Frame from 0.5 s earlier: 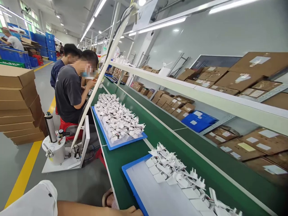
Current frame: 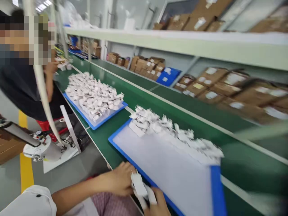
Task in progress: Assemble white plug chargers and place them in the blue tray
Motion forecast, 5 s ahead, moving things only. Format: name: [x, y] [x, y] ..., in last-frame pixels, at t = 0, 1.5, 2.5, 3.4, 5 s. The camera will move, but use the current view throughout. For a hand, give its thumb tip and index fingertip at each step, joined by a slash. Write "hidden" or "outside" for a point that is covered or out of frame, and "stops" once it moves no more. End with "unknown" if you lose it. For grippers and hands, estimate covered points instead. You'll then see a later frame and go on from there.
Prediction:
white plug charger: [139, 185] [142, 192] [140, 190] [144, 194] [153, 203]
left hand: [135, 191]/[135, 181] [140, 199]/[145, 191] [139, 193]/[145, 189] [144, 185]/[147, 193] [141, 178]/[139, 178]
right hand: [140, 185]/[142, 184] [148, 202]/[145, 190] [147, 203]/[141, 184] [152, 194]/[149, 194] [147, 208]/[151, 199]

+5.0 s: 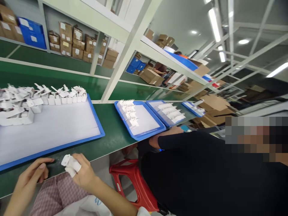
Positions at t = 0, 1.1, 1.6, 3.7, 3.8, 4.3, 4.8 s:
white plug charger: [68, 161] [64, 181] [118, 130] hidden hidden hidden hidden
white plug charger: [27, 116] [27, 116] [27, 116] hidden [38, 120] [46, 126] [62, 170]
left hand: [46, 164]/[52, 161] [69, 176]/[75, 171] [62, 165]/[70, 153] [51, 162]/[61, 161] [51, 163]/[60, 162] [39, 162]/[44, 155] [54, 172]/[56, 165]

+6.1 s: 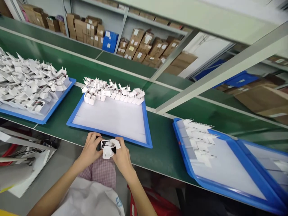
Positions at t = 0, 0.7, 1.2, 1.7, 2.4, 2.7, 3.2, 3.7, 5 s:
left hand: [101, 147]/[104, 143] [101, 147]/[105, 143] [102, 147]/[106, 143] [106, 149]/[106, 144] [104, 150]/[105, 147] [103, 151]/[106, 150] [104, 150]/[107, 144] [104, 150]/[107, 145] unknown
right hand: [111, 147]/[110, 142] [111, 147]/[109, 144] [108, 154]/[111, 144] [112, 151]/[113, 144] [112, 151]/[111, 147] [113, 150]/[111, 147] [112, 151]/[108, 144] [114, 152]/[105, 146] [115, 148]/[113, 140]

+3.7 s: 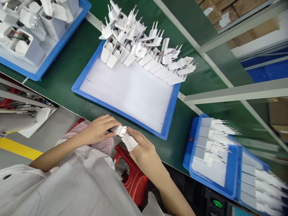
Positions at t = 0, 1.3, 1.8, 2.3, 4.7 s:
white plug charger: [120, 131] [130, 133] [121, 128] [140, 133] [242, 161]
right hand: [131, 140]/[121, 130] [137, 140]/[131, 123] [121, 133]/[123, 128] [133, 139]/[137, 133] [276, 159]/[263, 158]

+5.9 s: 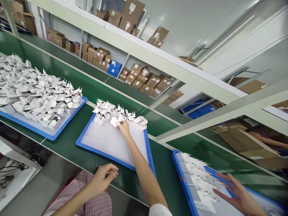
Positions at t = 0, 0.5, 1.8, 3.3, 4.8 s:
white plug charger: [115, 122] [119, 199] [112, 177] [113, 170] [112, 171]
left hand: [116, 170]/[118, 172] [125, 198]/[121, 189] [108, 174]/[111, 173] [111, 176]/[112, 171] [111, 165]/[113, 167]
right hand: [113, 120]/[113, 121] [124, 184]/[108, 180] [116, 179]/[117, 173] [115, 174]/[115, 171] [116, 169]/[117, 169]

